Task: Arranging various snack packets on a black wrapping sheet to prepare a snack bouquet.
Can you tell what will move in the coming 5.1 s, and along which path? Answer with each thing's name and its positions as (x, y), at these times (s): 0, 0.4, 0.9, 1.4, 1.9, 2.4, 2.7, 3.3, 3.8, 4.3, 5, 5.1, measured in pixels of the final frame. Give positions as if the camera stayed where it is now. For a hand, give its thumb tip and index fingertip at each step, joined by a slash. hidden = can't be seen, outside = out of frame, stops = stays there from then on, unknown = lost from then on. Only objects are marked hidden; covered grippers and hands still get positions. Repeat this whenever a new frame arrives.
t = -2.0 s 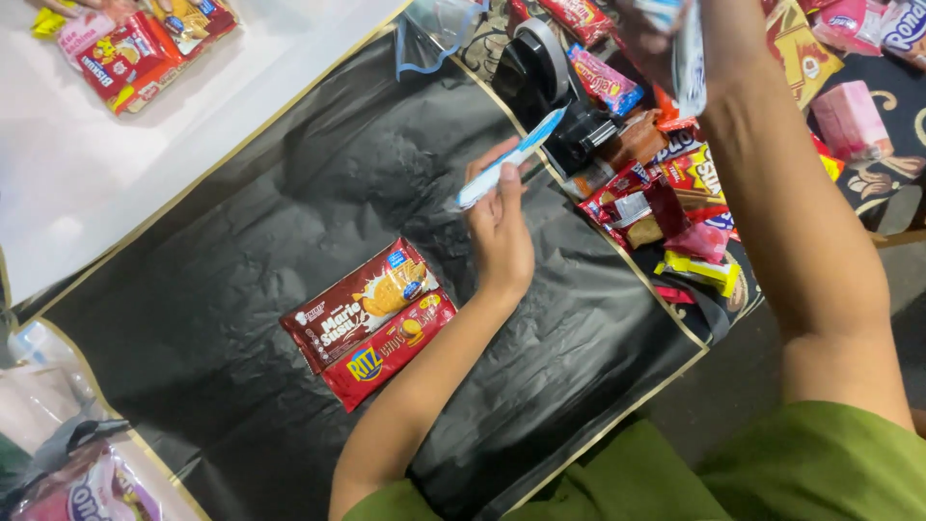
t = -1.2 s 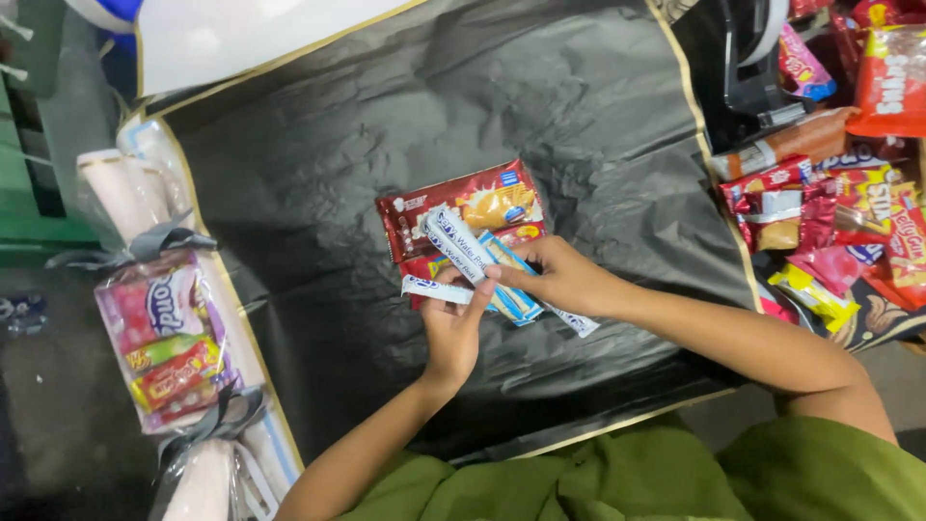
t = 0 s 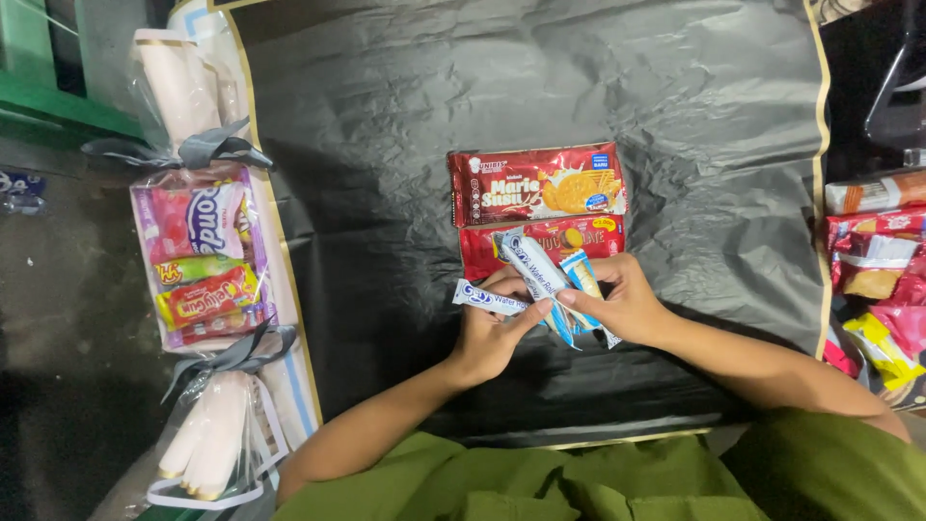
blue and white Gery wafer roll stick: (590, 294) (600, 273) (594, 285) (605, 278) (597, 284) (602, 283) (601, 287) (666, 231) (642, 238) (639, 238) (571, 259) (571, 259)
blue and white Gery wafer roll stick: (541, 278) (553, 280) (549, 300) (556, 297) (550, 283) (536, 281) (544, 292) (514, 302) (506, 258) (508, 267) stops
blue and white Gery wafer roll stick: (535, 289) (544, 293) (544, 307) (541, 299) (539, 292) (535, 295) (533, 297) (501, 306) (505, 274) (504, 275) (512, 277) (511, 273)
blue and white Gery wafer roll stick: (499, 304) (509, 309) (505, 312) (505, 308) (494, 302) (504, 298) (504, 301) (469, 306) (473, 293) stops
left hand: (550, 300)/(542, 297) (551, 303)/(543, 295) (553, 301)/(544, 288) (553, 308)/(556, 275) (540, 290)/(536, 278) (552, 307)/(540, 269) (560, 297)/(549, 282) (523, 301)/(518, 292) (492, 264)/(500, 227) (495, 261)/(505, 243) (505, 265)/(503, 229) (507, 266)/(508, 232)
right hand: (555, 294)/(575, 311) (563, 280)/(570, 275) (562, 286)/(571, 298) (572, 274)/(578, 285) (564, 285)/(568, 292) (562, 277)/(570, 280) (568, 276)/(570, 288) (638, 195)/(634, 206) (611, 215)/(618, 207) (618, 217)/(613, 216) (602, 234)/(591, 238) (603, 252)/(574, 257)

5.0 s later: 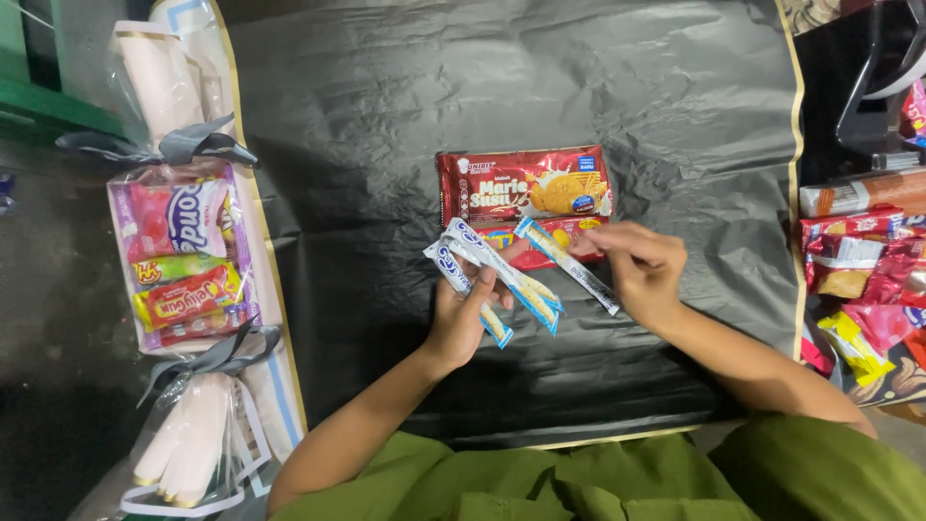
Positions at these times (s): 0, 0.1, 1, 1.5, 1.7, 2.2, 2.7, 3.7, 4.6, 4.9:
blue and white Gery wafer roll stick: (503, 265) (502, 265) (530, 262) (566, 266) (580, 266) (598, 275) (644, 214) (575, 271) (579, 289) (550, 246)
blue and white Gery wafer roll stick: (501, 279) (499, 275) (519, 281) (542, 297) (541, 301) (534, 310) (497, 285) (494, 283) (499, 293) (457, 275)
blue and white Gery wafer roll stick: (467, 292) (466, 293) (467, 293) (491, 302) (490, 304) (486, 321) (462, 307) (492, 306) (502, 313) (461, 292)
left hand: (493, 268)/(491, 232) (496, 268)/(496, 235) (507, 276)/(511, 277) (536, 292)/(546, 290) (532, 290)/(542, 304) (520, 305)/(532, 305) (469, 279)/(480, 278) (547, 321)/(530, 281) (555, 331)/(532, 315) (525, 294)/(502, 284)
right hand: (589, 237)/(578, 240) (589, 255)/(561, 259) (568, 271)/(560, 267) (557, 289)/(573, 300) (568, 285)/(564, 299) (588, 289)/(563, 298) (638, 213)/(616, 234) (576, 278)/(547, 241) (565, 310)/(562, 280) (555, 281)/(578, 257)

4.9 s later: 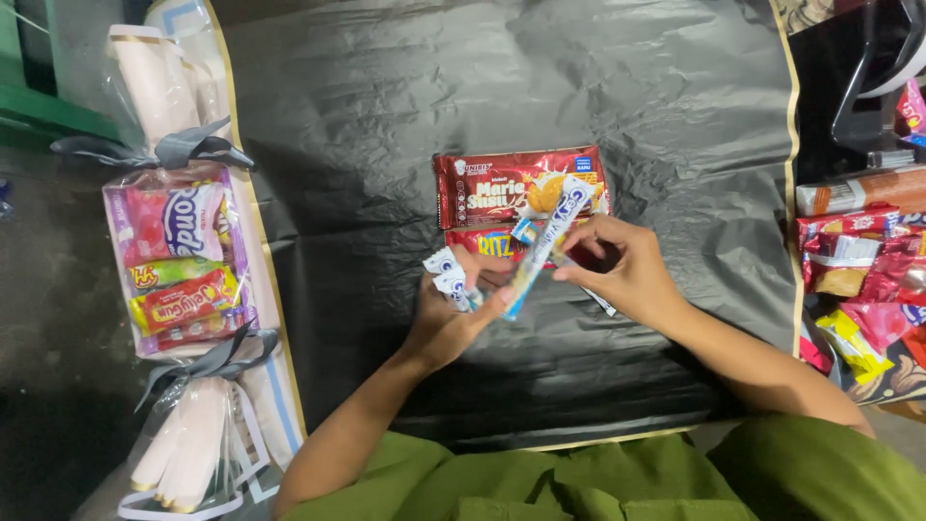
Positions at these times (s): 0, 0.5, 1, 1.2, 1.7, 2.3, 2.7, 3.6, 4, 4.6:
blue and white Gery wafer roll stick: (570, 269) (535, 252) (535, 255) (535, 252) (535, 251) (548, 264) (537, 258) (537, 249) stops
blue and white Gery wafer roll stick: (547, 246) (614, 173) (571, 212) (567, 212) (563, 220) (570, 216) (542, 243) (562, 215) (611, 187) (598, 189)
blue and white Gery wafer roll stick: (454, 275) (480, 270) (473, 264) (472, 261) (463, 263) (471, 270) (467, 270) (457, 254) (458, 267) (458, 267)
blue and white Gery wafer roll stick: (459, 292) (474, 286) (441, 273) (436, 271) (434, 270) (448, 275) (444, 273) (428, 271) stops
left hand: (522, 294)/(500, 284) (484, 283)/(482, 251) (475, 282)/(471, 253) (474, 277)/(470, 249) (470, 279)/(479, 253) (474, 282)/(495, 256) (478, 287)/(488, 253) (493, 280)/(468, 225) (486, 271)/(481, 249) (485, 272)/(480, 252)
right hand: (553, 281)/(575, 257) (612, 196)/(614, 180) (571, 225)/(573, 199) (569, 227)/(570, 200) (577, 231)/(573, 211) (587, 227)/(584, 207) (571, 247)/(571, 235) (582, 231)/(588, 221) (611, 190)/(629, 174) (592, 199)/(605, 199)

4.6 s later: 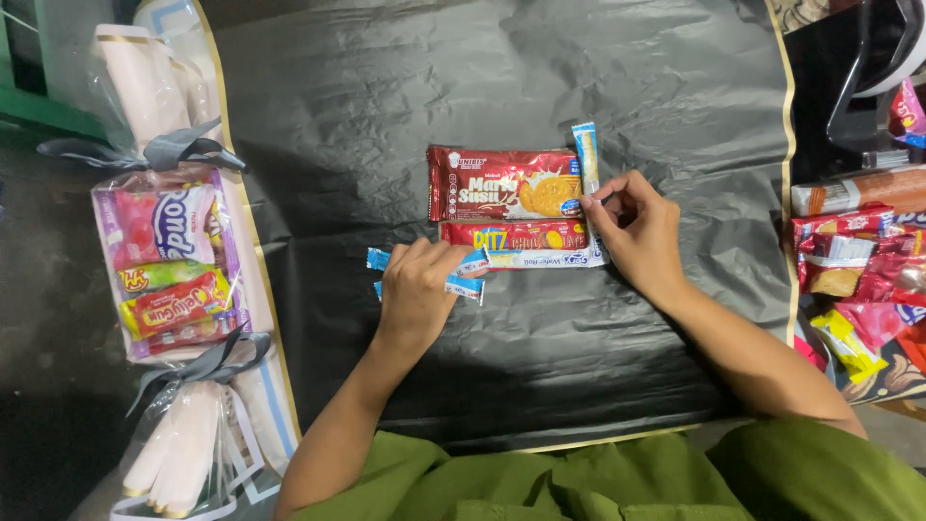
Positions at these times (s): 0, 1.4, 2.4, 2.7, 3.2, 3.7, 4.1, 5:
blue and white Gery wafer roll stick: (451, 269) (440, 243) (457, 272) (457, 272) (470, 288) (514, 267) (513, 216) (514, 226)
blue and white Gery wafer roll stick: (425, 275) (408, 263) (433, 275) (431, 275) (450, 295) (445, 294) (417, 268) (426, 268)
left hand: (478, 274)/(473, 254) (443, 254)/(445, 230) (469, 263)/(486, 254) (476, 271)/(483, 255) (512, 289)/(496, 280) (512, 292)/(499, 267) (467, 240)/(461, 226) (466, 243)/(472, 238)
right hand: (586, 200)/(598, 201) (594, 199)/(607, 211) (590, 199)/(603, 206) (591, 199)/(603, 204) (541, 285)/(550, 266) (571, 255)/(570, 239) (568, 227)/(579, 191) (567, 220)/(571, 183)

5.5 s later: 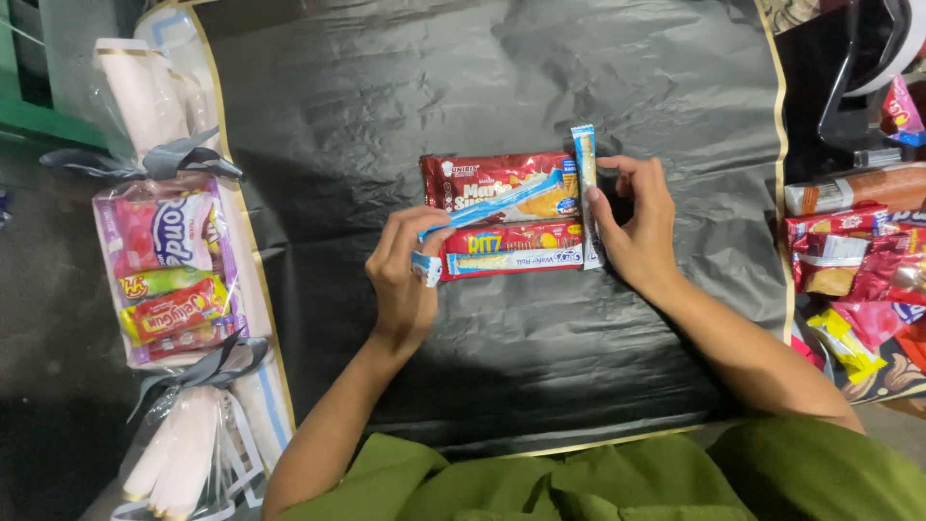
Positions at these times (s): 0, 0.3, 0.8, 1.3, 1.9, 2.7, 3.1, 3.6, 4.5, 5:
blue and white Gery wafer roll stick: (495, 204) (501, 173) (502, 167) stops
blue and white Gery wafer roll stick: (427, 268) (417, 207) (416, 200) (421, 201) (411, 205) (520, 261) (522, 263) (524, 252) (489, 235) (439, 190)
left hand: (448, 225)/(449, 225) (440, 199)/(452, 174) (441, 199)/(457, 161) (455, 192)/(463, 175) (464, 204)/(446, 160) (550, 266)/(544, 257) (545, 256)/(540, 256) (520, 264)/(539, 245) (471, 247)/(473, 247) (448, 227)/(448, 202)
right hand: (594, 188)/(608, 160) (591, 189)/(600, 166) (582, 198)/(590, 180) (580, 199)/(588, 197) (573, 207)/(588, 191) (575, 204)/(584, 190) (582, 199)/(592, 184) (579, 200)/(590, 185) (585, 209)/(583, 186) (583, 209)/(583, 188)

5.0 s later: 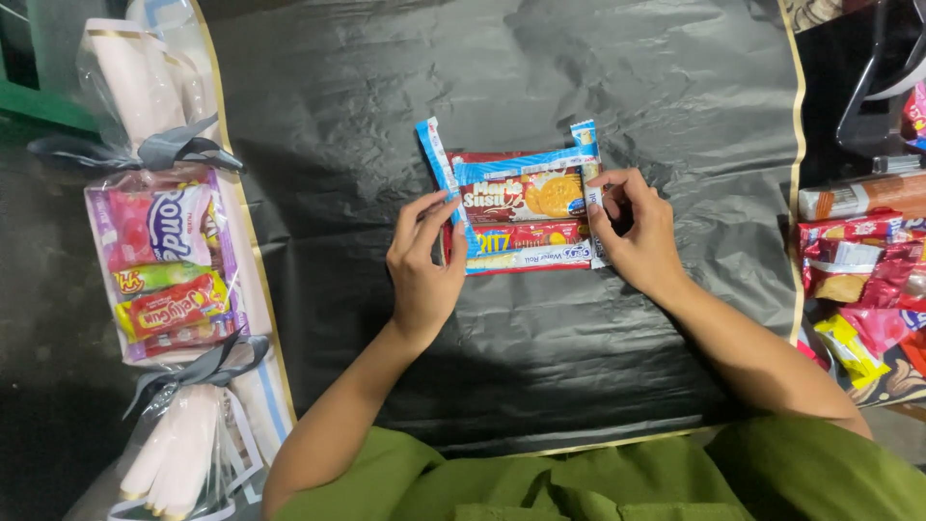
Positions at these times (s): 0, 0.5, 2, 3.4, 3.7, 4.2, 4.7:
blue and white Gery wafer roll stick: (592, 192) (592, 194) (592, 190) (684, 131) (628, 139) (582, 170) (578, 176)
blue and white Gery wafer roll stick: (447, 185) (446, 191) (464, 189) (522, 218) stops
left hand: (456, 225)/(458, 199) (376, 469)/(397, 487) (467, 223)/(471, 192) (484, 234)/(500, 218) (486, 237)/(503, 218) (454, 217)/(450, 186) (482, 233)/(489, 218)
right hand: (595, 208)/(595, 186) (593, 209)/(593, 192) (593, 206)/(591, 188) (676, 167)/(706, 160) (652, 171)/(636, 168) (598, 205)/(575, 183) (593, 211)/(571, 189)

